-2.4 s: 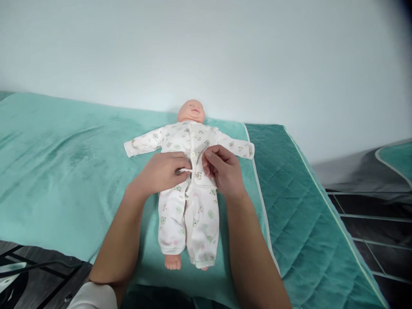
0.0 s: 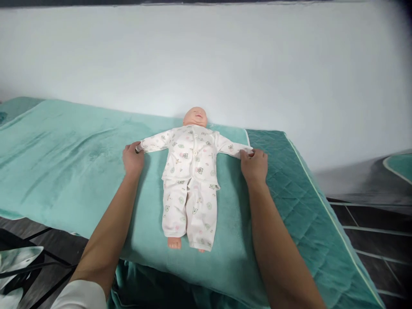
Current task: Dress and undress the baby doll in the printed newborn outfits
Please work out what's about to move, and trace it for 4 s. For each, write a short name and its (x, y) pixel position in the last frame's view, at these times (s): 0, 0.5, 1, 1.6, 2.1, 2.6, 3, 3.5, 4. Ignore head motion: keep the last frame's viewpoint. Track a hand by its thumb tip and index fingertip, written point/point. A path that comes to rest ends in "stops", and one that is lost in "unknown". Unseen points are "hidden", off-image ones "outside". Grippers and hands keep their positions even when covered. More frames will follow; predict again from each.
white printed baby romper: (189, 212) (189, 212) (189, 212) (189, 212) (189, 212) (189, 212) (189, 212) (187, 204) (186, 212)
left hand: (141, 151)/(141, 143) (136, 143)/(138, 137) (132, 145)/(134, 138) (131, 141)/(132, 137) (127, 138)/(124, 136) (130, 145)/(127, 141) (160, 200)/(164, 198) (165, 231)/(164, 231) (156, 236)/(156, 232)
right hand: (243, 150)/(251, 147) (251, 154)/(254, 155) unknown

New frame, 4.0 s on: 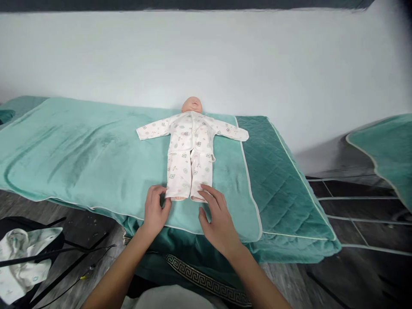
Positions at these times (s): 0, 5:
left hand: (167, 195)/(168, 191) (66, 234)/(56, 230)

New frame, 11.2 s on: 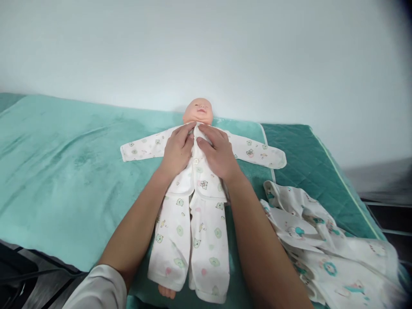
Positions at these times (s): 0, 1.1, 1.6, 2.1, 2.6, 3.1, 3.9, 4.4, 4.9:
right hand: (198, 140)/(196, 129) (201, 142)/(197, 134) (205, 141)/(199, 135) (209, 138)/(201, 135) (206, 141)/(198, 133) (205, 142)/(200, 135) (207, 141)/(203, 140) (205, 143)/(199, 147) (198, 144)/(198, 144)

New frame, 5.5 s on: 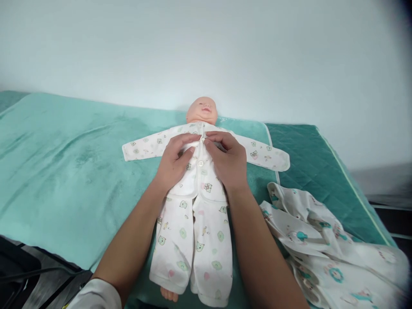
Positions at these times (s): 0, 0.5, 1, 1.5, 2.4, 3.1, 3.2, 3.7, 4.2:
left hand: (194, 149)/(200, 139) (195, 149)/(206, 139) (196, 151)/(205, 142) (201, 162)/(200, 163) (198, 158)/(198, 162) (201, 159)/(199, 163) (200, 158)/(200, 162) (201, 164)/(203, 163) (202, 165)/(207, 164)
right hand: (207, 141)/(205, 143) (207, 142)/(209, 141) (211, 142)/(211, 137) (200, 169)/(204, 165) (207, 163)/(204, 165) (206, 164)/(200, 164) (206, 163)/(201, 165) (207, 162)/(204, 164) (208, 164)/(207, 165)

